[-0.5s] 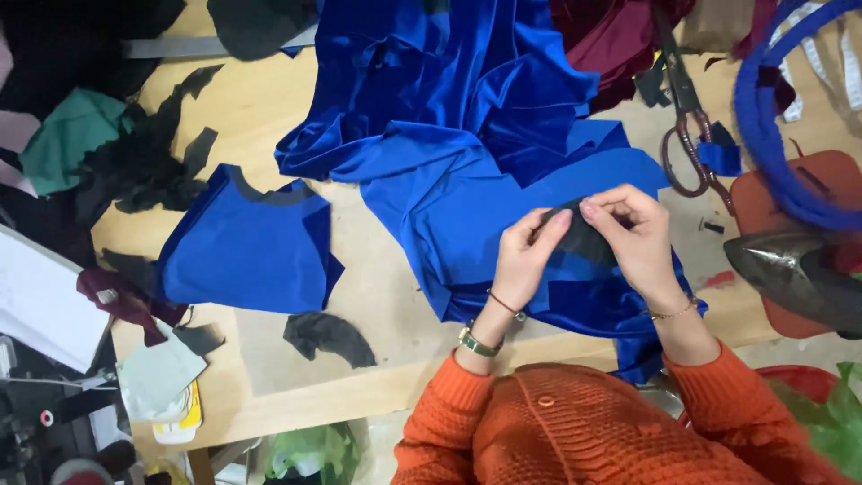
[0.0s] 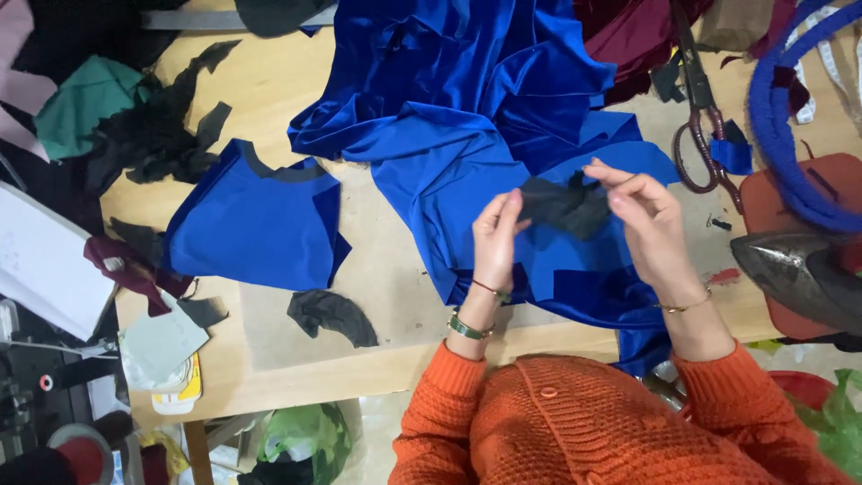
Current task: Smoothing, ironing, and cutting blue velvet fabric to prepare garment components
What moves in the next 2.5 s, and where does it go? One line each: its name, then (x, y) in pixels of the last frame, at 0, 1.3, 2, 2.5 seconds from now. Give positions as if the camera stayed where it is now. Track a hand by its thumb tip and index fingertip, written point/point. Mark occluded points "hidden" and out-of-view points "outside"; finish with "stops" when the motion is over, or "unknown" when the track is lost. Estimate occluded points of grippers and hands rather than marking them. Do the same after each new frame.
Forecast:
black curved interfacing strip: (571, 206) (601, 232) (596, 228) (592, 225)
left hand: (515, 194)/(524, 192) (563, 225)/(553, 196) (563, 203)/(562, 167) (554, 212)/(548, 193)
right hand: (610, 192)/(614, 205) (636, 223)/(631, 207) (631, 234)/(632, 208) (627, 233)/(628, 206)

